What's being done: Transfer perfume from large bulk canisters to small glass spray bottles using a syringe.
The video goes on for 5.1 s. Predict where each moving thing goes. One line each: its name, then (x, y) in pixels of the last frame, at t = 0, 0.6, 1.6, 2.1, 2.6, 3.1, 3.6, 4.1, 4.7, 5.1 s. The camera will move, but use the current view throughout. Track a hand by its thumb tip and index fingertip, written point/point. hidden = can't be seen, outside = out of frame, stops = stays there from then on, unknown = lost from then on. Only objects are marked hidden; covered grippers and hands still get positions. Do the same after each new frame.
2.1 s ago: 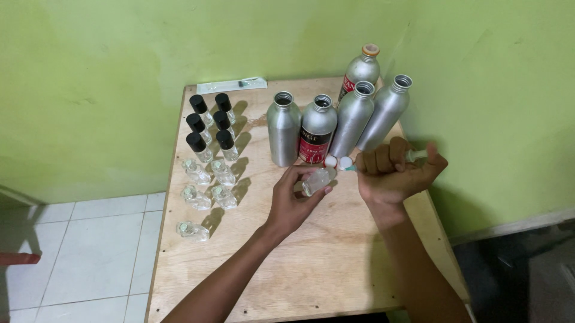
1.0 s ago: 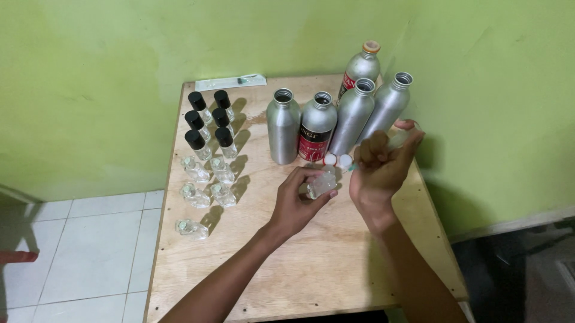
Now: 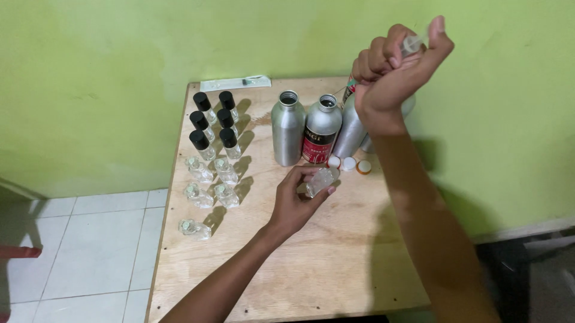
plastic syringe with needle: (386, 63) (363, 69) (350, 55) (358, 49) (357, 52) (348, 45) (369, 49) (362, 45) (362, 53) (358, 46)
right hand: (445, 32)/(399, 68) (395, 35)/(373, 69) (367, 27)/(348, 30) (405, 21)/(345, 29) (380, 12)/(364, 38) (367, 12)/(346, 4) (403, 12)/(376, 16) (410, 11)/(352, 26) (389, 15)/(370, 32) (390, 22)/(364, 18)

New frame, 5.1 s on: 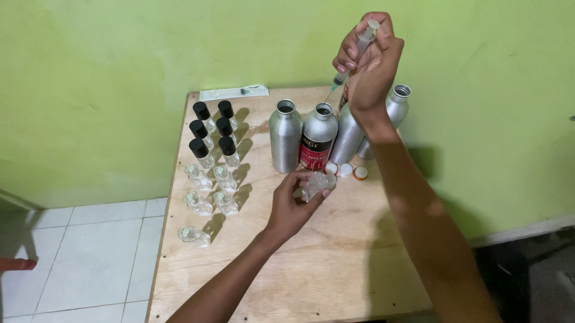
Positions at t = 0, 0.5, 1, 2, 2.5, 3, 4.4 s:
clear glass perfume bottle: (314, 186) (315, 185) (315, 185) (304, 175) (290, 167) (291, 167) (311, 181)
plastic syringe with needle: (354, 56) (357, 57) (354, 56) (361, 157) (334, 204) stops
spray top with clear cap: hidden hidden hidden hidden (316, 177) (315, 174) (361, 162)
left hand: (326, 195)/(315, 177) (327, 194)/(314, 177) (327, 195)/(315, 178) (320, 179)/(303, 164) (303, 170)/(287, 157) (304, 171)/(288, 159) (325, 186)/(311, 169)
right hand: (383, 33)/(359, 30) (386, 22)/(362, 25) (375, 23)/(353, 29) (347, 158)/(345, 142) (332, 210)/(328, 201) (316, 180)/(317, 173) (348, 160)/(336, 160)

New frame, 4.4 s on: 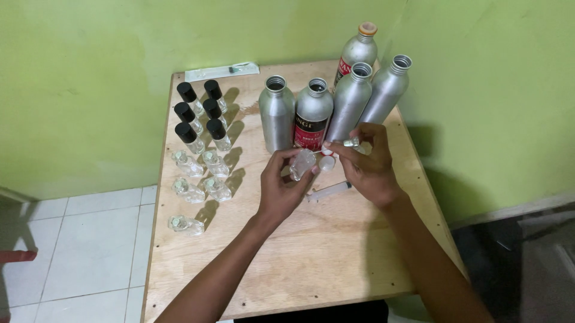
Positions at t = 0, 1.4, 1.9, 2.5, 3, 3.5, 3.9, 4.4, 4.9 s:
spray top with clear cap: (352, 143) (305, 143) (309, 141) (313, 141) (311, 148) (313, 155) (314, 149) (316, 146) (311, 145)
right hand: (340, 142)/(326, 141) (301, 149)/(304, 136) (312, 148)/(309, 139) (316, 148)/(315, 136) (310, 157)/(313, 146) (308, 161)/(318, 152) (310, 158)/(322, 147) (313, 156)/(322, 142) (315, 155)/(323, 143)

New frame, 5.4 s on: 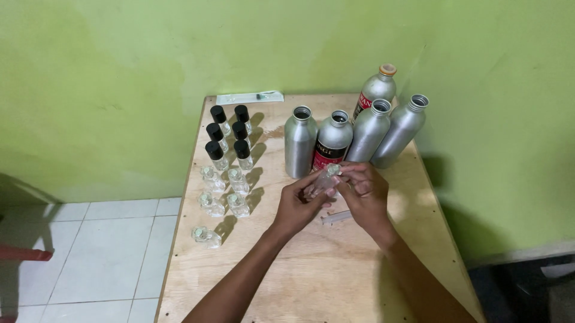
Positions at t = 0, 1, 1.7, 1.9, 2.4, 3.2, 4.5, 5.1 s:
clear glass perfume bottle: (323, 182) (320, 185) (317, 176) (315, 174) (306, 176) (328, 188) (334, 188) (334, 189)
spray top with clear cap: (333, 170) (335, 171) (342, 171) (341, 170) (334, 173) (349, 187) (350, 194) (343, 189)
left hand: (333, 192)/(326, 168) (333, 193)/(323, 170) (326, 180)/(314, 161) (324, 176)/(314, 166) (309, 180)/(293, 164) (339, 193)/(330, 180) (344, 196)/(338, 178) (346, 199)/(342, 185)
right hand: (334, 179)/(342, 170) (332, 181)/(340, 170) (334, 174)/(350, 171) (333, 174)/(344, 164) (374, 160)/(343, 165) (381, 162)/(341, 163) stops

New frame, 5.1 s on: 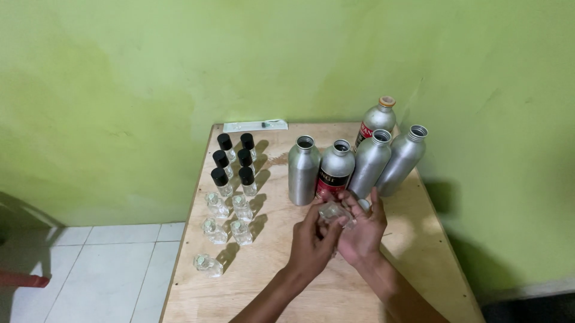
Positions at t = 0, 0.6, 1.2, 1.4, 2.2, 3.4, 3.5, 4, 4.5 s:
clear glass perfume bottle: (333, 214) (306, 212) (329, 214) (348, 219) (336, 211) (329, 217) (312, 219) (336, 214) (350, 222)
spray top with clear cap: (341, 213) (333, 208) (333, 230) (333, 237) (313, 212) (308, 219) (286, 225) (330, 201) (368, 208)
left hand: (345, 223)/(340, 209) (320, 216)/(314, 201) (335, 228)/(332, 211) (348, 232)/(342, 225) (341, 214)/(334, 211) (343, 224)/(339, 212) (328, 221)/(323, 205) (351, 224)/(339, 223) (355, 233)/(352, 206)
right hand: (376, 189)/(343, 197) (381, 186)/(349, 187) (395, 183)/(358, 176) (389, 186)/(350, 185) (352, 190)/(334, 190) (384, 185)/(353, 188) (386, 185)/(355, 187) (375, 189)/(340, 190) (398, 193)/(344, 184)

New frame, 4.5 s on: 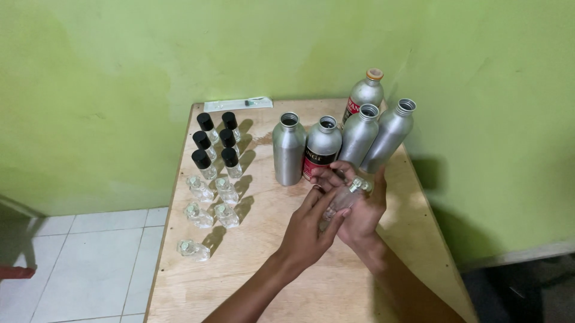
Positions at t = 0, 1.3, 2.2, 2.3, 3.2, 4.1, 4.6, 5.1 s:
clear glass perfume bottle: (341, 202) (338, 200) (331, 194) (331, 193) (305, 188) (328, 199) (328, 191) (331, 190)
spray top with clear cap: (359, 187) (362, 184) (351, 176) (351, 175) (333, 180) hidden hidden (322, 211)
left hand: (346, 213)/(342, 186) (345, 209)/(343, 186) (340, 204)/(333, 185) (341, 203)/(332, 184) (317, 188)/(313, 200) (348, 210)/(335, 206) (347, 207)/(332, 212) (336, 206)/(333, 201)
right hand: (389, 171)/(335, 163) (387, 165)/(334, 161) (386, 164)/(341, 159) (376, 161)/(340, 160) (336, 177)/(326, 182) (378, 166)/(332, 164) (378, 163)/(332, 162) (385, 162)/(336, 159)

